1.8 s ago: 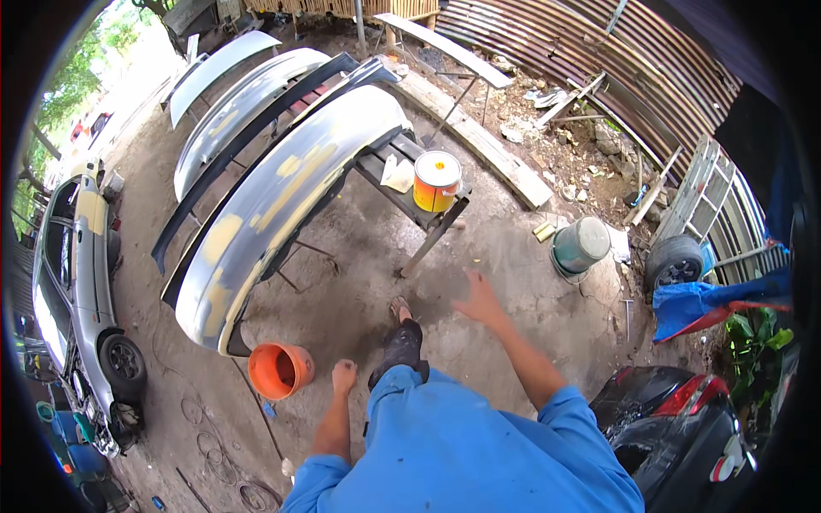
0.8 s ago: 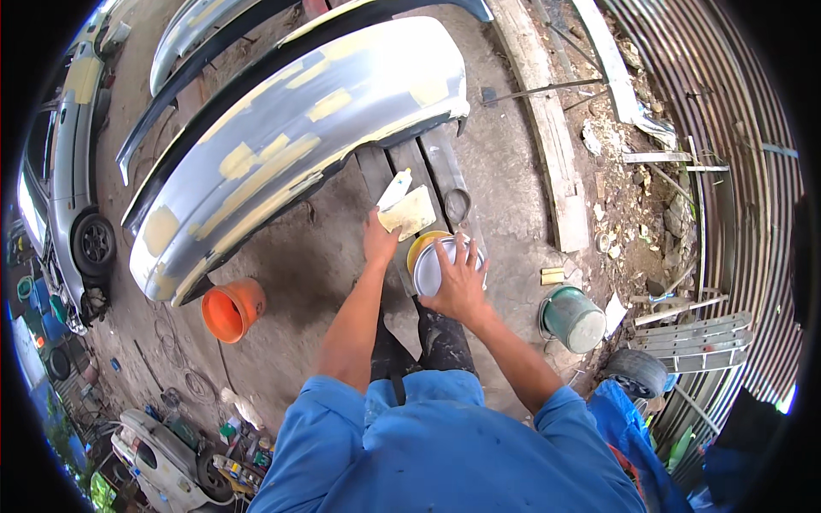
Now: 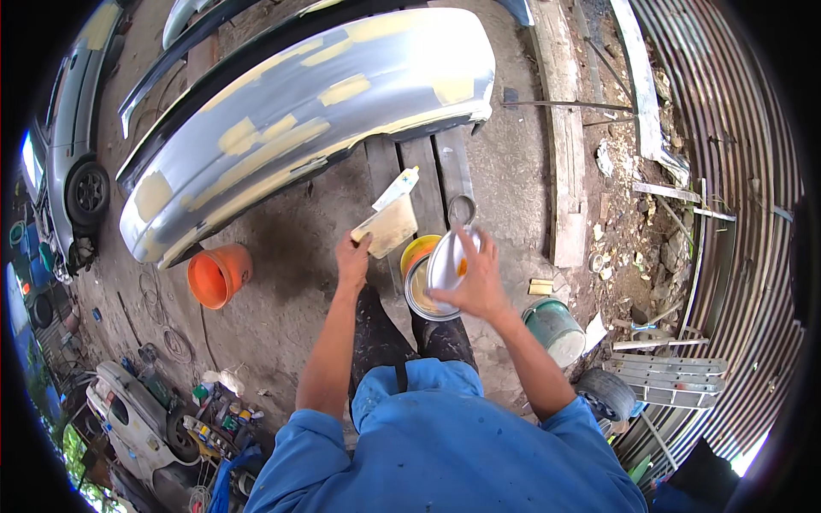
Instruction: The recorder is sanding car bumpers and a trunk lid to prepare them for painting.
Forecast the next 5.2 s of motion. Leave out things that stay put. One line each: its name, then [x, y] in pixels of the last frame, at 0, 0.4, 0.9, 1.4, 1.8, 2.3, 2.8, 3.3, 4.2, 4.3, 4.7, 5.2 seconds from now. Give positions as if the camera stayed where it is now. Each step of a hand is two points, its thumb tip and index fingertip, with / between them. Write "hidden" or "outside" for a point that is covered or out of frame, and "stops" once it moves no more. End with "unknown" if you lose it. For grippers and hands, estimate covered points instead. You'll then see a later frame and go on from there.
white round can lid with orange spot: [453, 263] [422, 205] [412, 208] stops
flat putty-stained spreader: [386, 227] [333, 282] [335, 313] [310, 421] [323, 498] outside outside outside outside outside outside outside
flat putty-stained spreader: hidden hidden hidden hidden hidden [380, 456] [399, 471] [387, 476] [378, 512] [377, 512] outside outside
left hand: [370, 237]/[367, 234] [321, 295]/[319, 291] [325, 315]/[324, 307] [293, 382]/[298, 368] [302, 455]/[308, 440] [335, 466]/[343, 455] [363, 477]/[372, 468] [333, 488]/[338, 484] outside outside outside [375, 508]/[370, 499]
right hand: [432, 291]/[454, 224] [399, 224]/[410, 171] [384, 247]/[389, 210] [343, 368]/[335, 359] [339, 436]/[334, 427] [390, 456]/[382, 447] [412, 478]/[407, 467] [409, 479]/[406, 472] outside/[373, 505] outside/[374, 506] outside outside

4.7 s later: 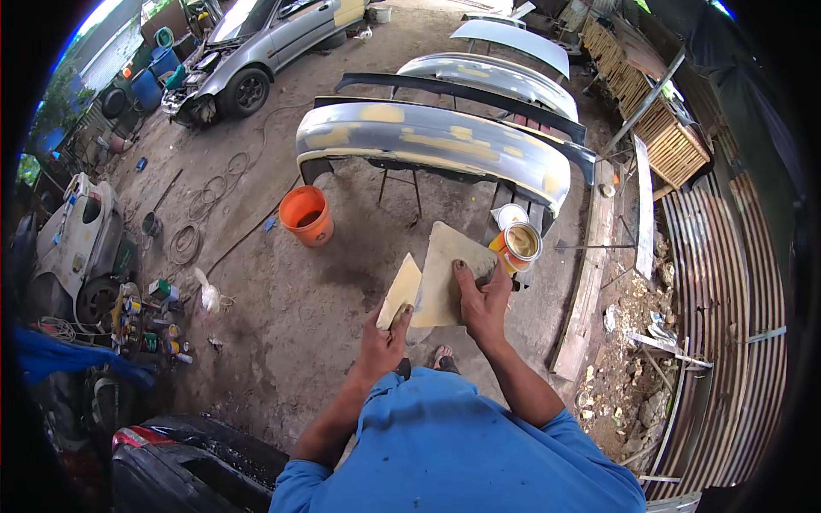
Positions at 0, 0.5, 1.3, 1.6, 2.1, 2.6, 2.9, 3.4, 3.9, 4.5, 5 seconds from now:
flat putty-stained spreader: [400, 291] [415, 345] [386, 309] [353, 299] [379, 335] [352, 310] [339, 314] [356, 362] [353, 415] [417, 335] [419, 337]
flat putty-stained spreader: [453, 273] [420, 275] [435, 323] [421, 319] [427, 313] [426, 319] [406, 365] [364, 342] [458, 361] [418, 246] [443, 239]
left hand: [406, 311]/[406, 300] [412, 334]/[417, 318] [407, 323]/[409, 300] [370, 327]/[366, 298] [399, 353]/[409, 328] [368, 342]/[365, 318] [352, 322]/[346, 314] [350, 353]/[364, 349] [367, 417]/[354, 400] [405, 322]/[399, 319] [407, 329]/[404, 325]
right hand: [460, 264]/[469, 253] [424, 265]/[431, 252] [425, 309]/[406, 314] [422, 307]/[415, 304] [429, 299]/[423, 293] [427, 306]/[417, 312] [400, 343]/[396, 341] [384, 347]/[369, 336] [457, 375]/[449, 359] [445, 241]/[430, 233] [458, 236]/[449, 230]

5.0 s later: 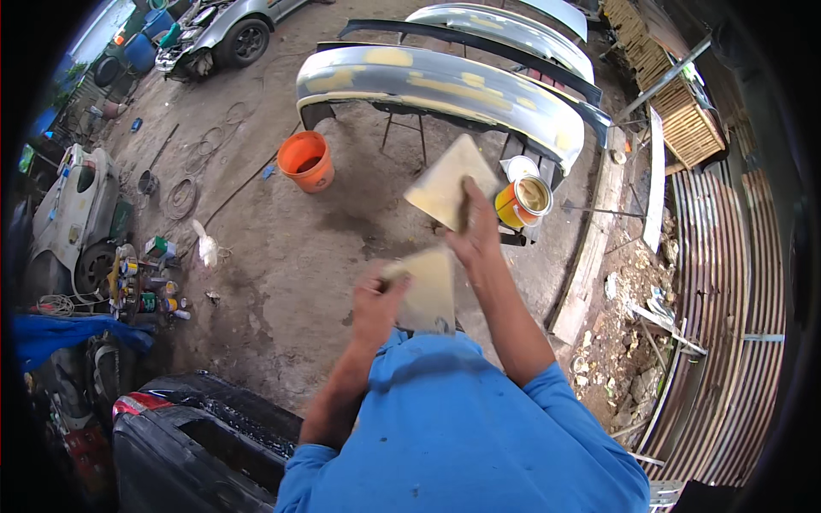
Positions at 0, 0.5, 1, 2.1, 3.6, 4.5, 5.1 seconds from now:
flat putty-stained spreader: [423, 289] [370, 236] [411, 265] [396, 296] hidden [453, 205] [437, 174]
flat putty-stained spreader: [453, 183] [468, 254] [448, 229] hidden hidden [481, 258] [487, 208]
left hand: [411, 279]/[408, 275] [353, 239]/[354, 225] [433, 284]/[434, 259] [375, 305]/[391, 308] [353, 360]/[363, 368] [432, 193]/[434, 186] [384, 159]/[392, 169]
right hand: [470, 181]/[459, 174] [469, 254]/[480, 236] [452, 233]/[462, 215] [418, 271]/[410, 255] [470, 384]/[477, 383] [482, 226]/[472, 229] [470, 177]/[462, 190]

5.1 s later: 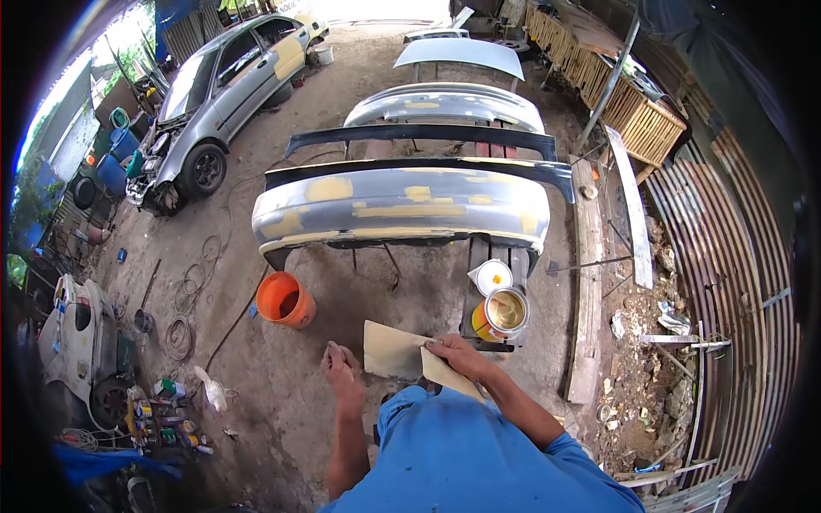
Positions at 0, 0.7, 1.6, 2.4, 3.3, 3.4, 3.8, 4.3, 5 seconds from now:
flat putty-stained spreader: [394, 351] [397, 373] [426, 360] [432, 388] [494, 306] [495, 305] [498, 311] [506, 306] [495, 321]
flat putty-stained spreader: [452, 373] [455, 387] [479, 400] [552, 400] [545, 420] [545, 419] [552, 400] [535, 340] [551, 304]
left hand: [341, 341]/[351, 349] [379, 346]/[386, 333] [348, 354]/[345, 357] [422, 382]/[432, 378] [492, 306]/[491, 304] [494, 306]/[494, 304] [498, 307]/[499, 305] [502, 311]/[502, 307] [489, 326]/[495, 316]
right hand: [427, 347]/[423, 360] [424, 360]/[429, 364] [457, 368]/[445, 370] [555, 393]/[558, 391] [550, 416]/[559, 411] [551, 414]/[560, 409] [558, 395]/[566, 393] [551, 336]/[543, 336] [561, 301]/[545, 298]

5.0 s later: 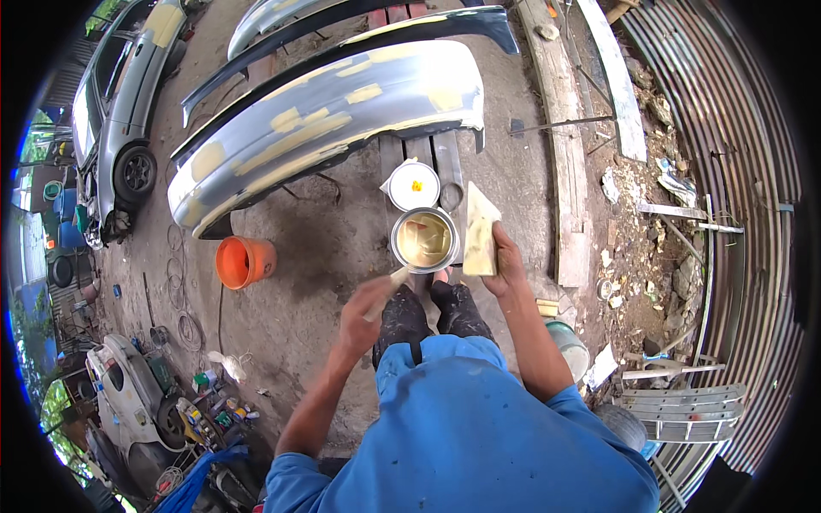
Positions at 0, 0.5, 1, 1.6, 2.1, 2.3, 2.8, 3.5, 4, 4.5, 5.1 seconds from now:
white round can lid with orange spot: [414, 186] [414, 186] [418, 193] [409, 178] [426, 232] [421, 238] stops
flat putty-stained spreader: [389, 289] [465, 215] [542, 260] [534, 264] [539, 252] [525, 248] [499, 212] [551, 182] [487, 163] [409, 136] [399, 122]
flat putty-stained spreader: [480, 232] [472, 266] [532, 300] [529, 303] [537, 295] [528, 290] [518, 260] [589, 218] [578, 167] [460, 49] [432, 26]
left hand: [381, 298]/[386, 283] [431, 222]/[444, 214] [389, 202]/[384, 196] [383, 192]/[383, 193] [391, 244]/[391, 248] [395, 255]/[395, 259] [398, 253]/[395, 247] [566, 220]/[559, 206] [513, 175]/[513, 174] [429, 137]/[422, 139] [417, 121]/[411, 120]
right hand: [494, 226]/[469, 224] [495, 254]/[472, 248] [555, 294]/[544, 281] [553, 298]/[541, 285] [557, 286]/[542, 276] [549, 286]/[535, 278] [534, 244]/[518, 239] [591, 193]/[577, 202] [579, 141]/[563, 150] [467, 40]/[454, 41] [438, 21]/[426, 21]

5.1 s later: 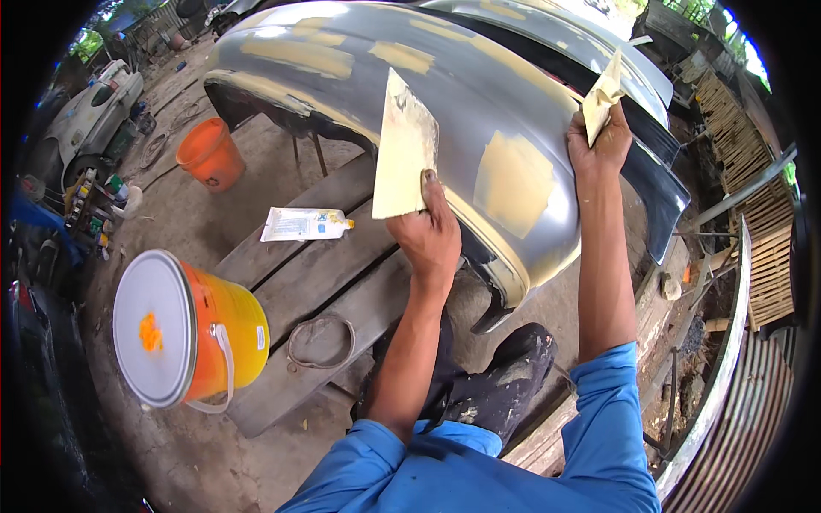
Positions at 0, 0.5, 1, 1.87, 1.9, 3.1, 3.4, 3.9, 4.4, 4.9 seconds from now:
flat putty-stained spreader: [404, 146] [427, 141] [433, 135] [467, 146] [471, 151] [496, 155] [484, 148] [489, 151] [491, 162] [371, 57]
flat putty-stained spreader: [603, 97] [585, 88] [576, 86] [582, 91] [582, 89] [590, 91] stops
left hand: [430, 176]/[426, 170] [447, 174]/[444, 164] [447, 173]/[444, 165] [473, 180]/[464, 157] [475, 180]/[467, 158] [463, 189]/[464, 156] [464, 188]/[463, 157] [462, 186]/[463, 162] [462, 203]/[465, 171] [380, 87]/[372, 70]
right hand: [618, 99]/[603, 81] [606, 91]/[589, 77] [602, 92]/[583, 76] [602, 93]/[585, 79] stops

